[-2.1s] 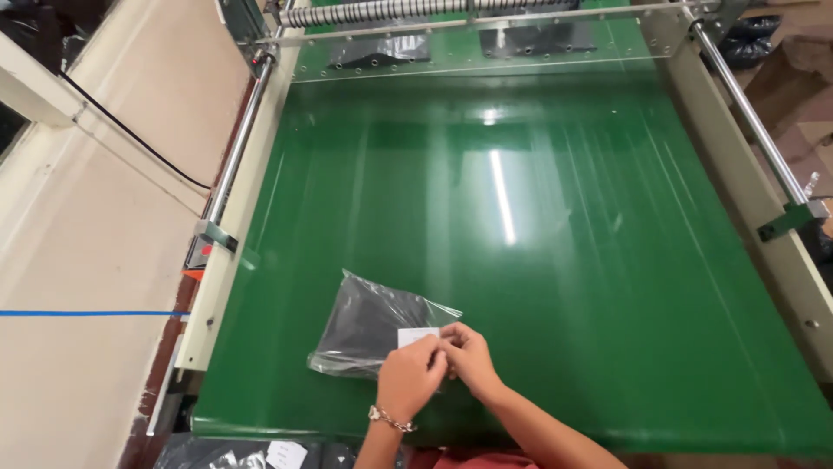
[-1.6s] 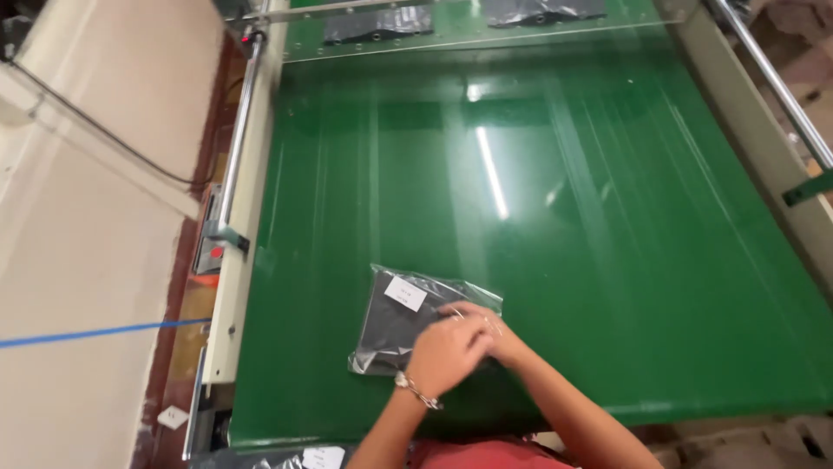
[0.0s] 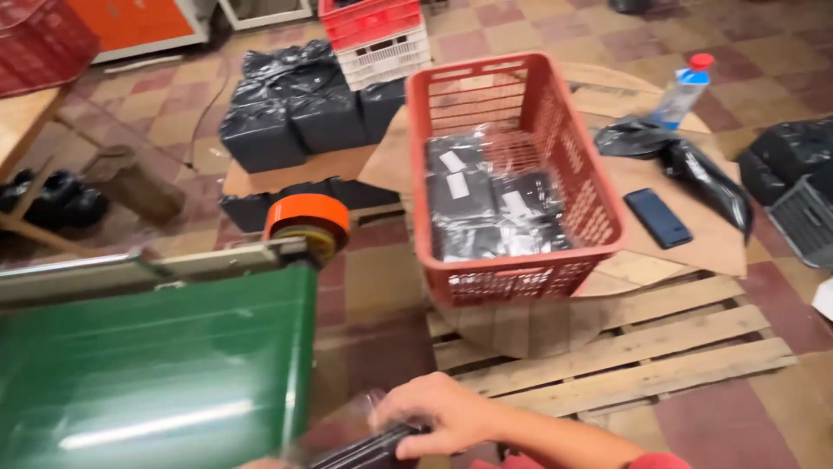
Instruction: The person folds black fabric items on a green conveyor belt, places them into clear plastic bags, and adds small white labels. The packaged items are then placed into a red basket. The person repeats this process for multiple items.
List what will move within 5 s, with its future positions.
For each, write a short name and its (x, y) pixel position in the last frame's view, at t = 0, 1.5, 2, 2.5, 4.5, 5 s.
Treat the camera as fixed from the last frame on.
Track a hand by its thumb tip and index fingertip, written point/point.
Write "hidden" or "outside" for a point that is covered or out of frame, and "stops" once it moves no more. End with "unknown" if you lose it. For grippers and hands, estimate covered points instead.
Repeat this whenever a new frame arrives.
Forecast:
clear packet of folded black bags: (364, 446) (462, 160) (463, 151) (463, 151) hidden hidden
right hand: (394, 456)/(374, 422) (466, 170)/(471, 164) (460, 201)/(447, 186) (449, 193)/(436, 178) outside (249, 437)/(240, 431)

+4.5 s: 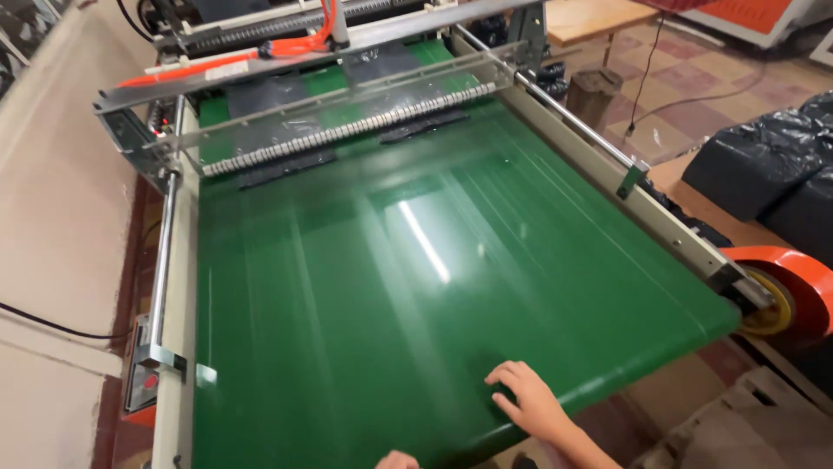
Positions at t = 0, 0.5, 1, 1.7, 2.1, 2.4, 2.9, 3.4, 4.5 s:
stack of black plastic bags: (404, 98) (404, 98) (404, 98) (511, 237) (513, 225) (519, 219) (533, 276) (515, 292) (503, 280)
right hand: (494, 395)/(488, 385) (572, 354)/(568, 341) (606, 306)/(618, 289) (597, 299)/(610, 294) (596, 254)/(598, 225) (613, 276)/(601, 258) (677, 370)/(636, 347) (556, 244)/(561, 232) (513, 230)/(512, 223)

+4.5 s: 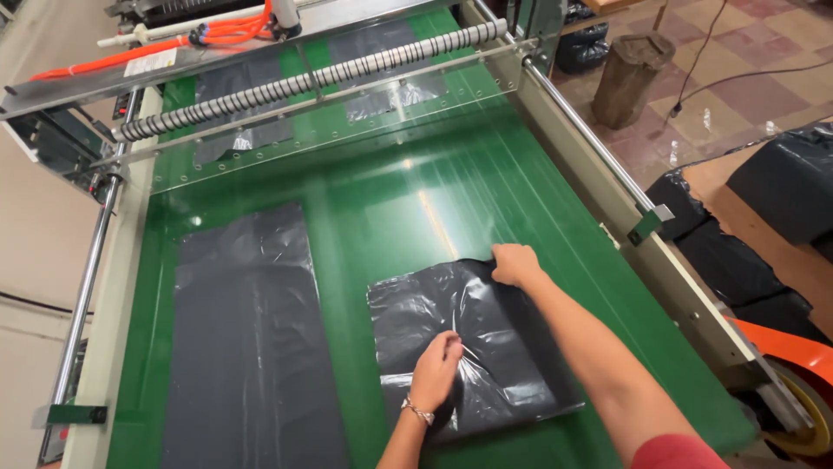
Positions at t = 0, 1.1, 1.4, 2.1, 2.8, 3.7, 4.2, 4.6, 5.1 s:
stack of black plastic bags: (469, 349) (488, 406) (479, 398) (479, 418) (511, 405) (496, 408) stops
stack of black plastic bags: (254, 352) (254, 352) (254, 352) (254, 352) (254, 352) (254, 352) (239, 368) stops
left hand: (458, 346)/(459, 338) (470, 392)/(462, 356) (476, 401)/(462, 359) outside (467, 381)/(452, 393) outside outside/(322, 467) outside outside
right hand: (498, 271)/(498, 260) (465, 418)/(457, 364) (448, 402)/(460, 353) outside/(446, 448) (539, 429)/(530, 421) outside/(325, 449) outside/(286, 453) outside/(334, 447) (317, 465)/(287, 465)

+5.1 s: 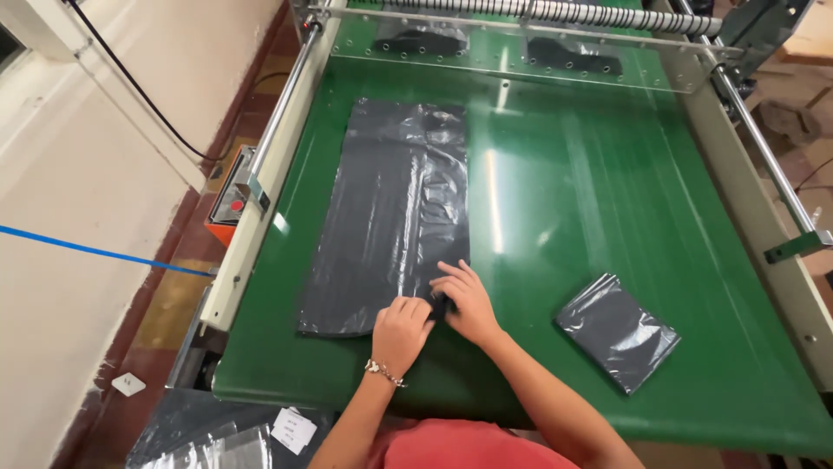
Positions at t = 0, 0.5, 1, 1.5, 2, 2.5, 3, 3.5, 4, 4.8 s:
stack of black plastic bags: (394, 215) (400, 232) (412, 316) (415, 319) (416, 312) (423, 264) (420, 287) (422, 285) (420, 290) (443, 310)
left hand: (433, 323)/(428, 310) (327, 347)/(332, 334) (342, 229)/(346, 232) (342, 255)/(339, 247) (340, 252)/(334, 230) (395, 233)/(419, 251) (328, 261)/(365, 263) (408, 273)/(405, 250) (413, 306)/(382, 261) (405, 274)/(423, 319)
right hand: (446, 308)/(432, 292) (477, 337)/(458, 328) (466, 240)/(470, 224) (433, 232)/(436, 203) (429, 244)/(431, 226) (438, 192)/(431, 184) (488, 287)/(473, 281) (422, 277)/(419, 246) (435, 277)/(449, 236) (458, 350)/(456, 359)

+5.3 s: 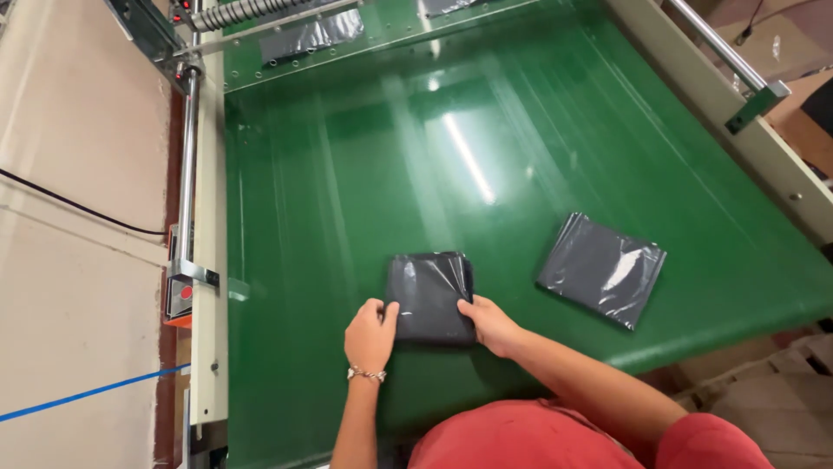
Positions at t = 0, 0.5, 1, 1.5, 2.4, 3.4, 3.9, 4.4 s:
stack of black plastic bags: (601, 270) (601, 270) (591, 270) (600, 271) (594, 280) (463, 350) outside outside
stack of black plastic bags: (431, 298) (438, 297) (587, 265) (600, 264) (587, 279) (458, 350) outside outside
left hand: (394, 303)/(383, 312) (408, 291)/(396, 284) (549, 249)/(531, 241) (578, 245)/(549, 231) (598, 270)/(585, 245) outside outside outside
right hand: (453, 301)/(448, 301) (480, 323)/(489, 299) (615, 259)/(645, 215) (631, 270)/(647, 227) (607, 269)/(576, 230) (460, 335)/(462, 327) outside outside

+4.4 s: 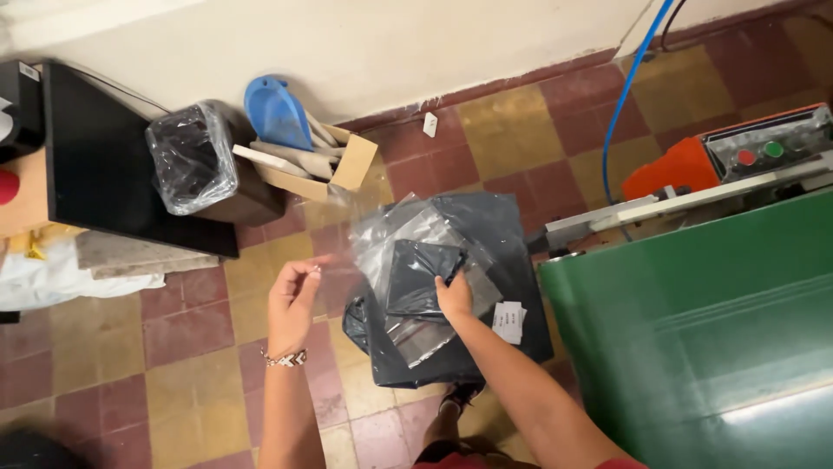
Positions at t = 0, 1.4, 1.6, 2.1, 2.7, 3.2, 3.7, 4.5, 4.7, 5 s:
stack of black plastic bags: (423, 280) outside outside outside outside outside outside outside outside outside
stack of black plastic bags: (423, 276) outside outside outside outside outside outside outside outside outside
clear plastic bag: (345, 248) outside outside outside outside outside outside outside outside outside
left hand: (317, 274)/(320, 274) outside outside outside outside outside outside outside outside outside
right hand: (438, 276)/(450, 273) outside outside outside outside outside outside outside outside outside

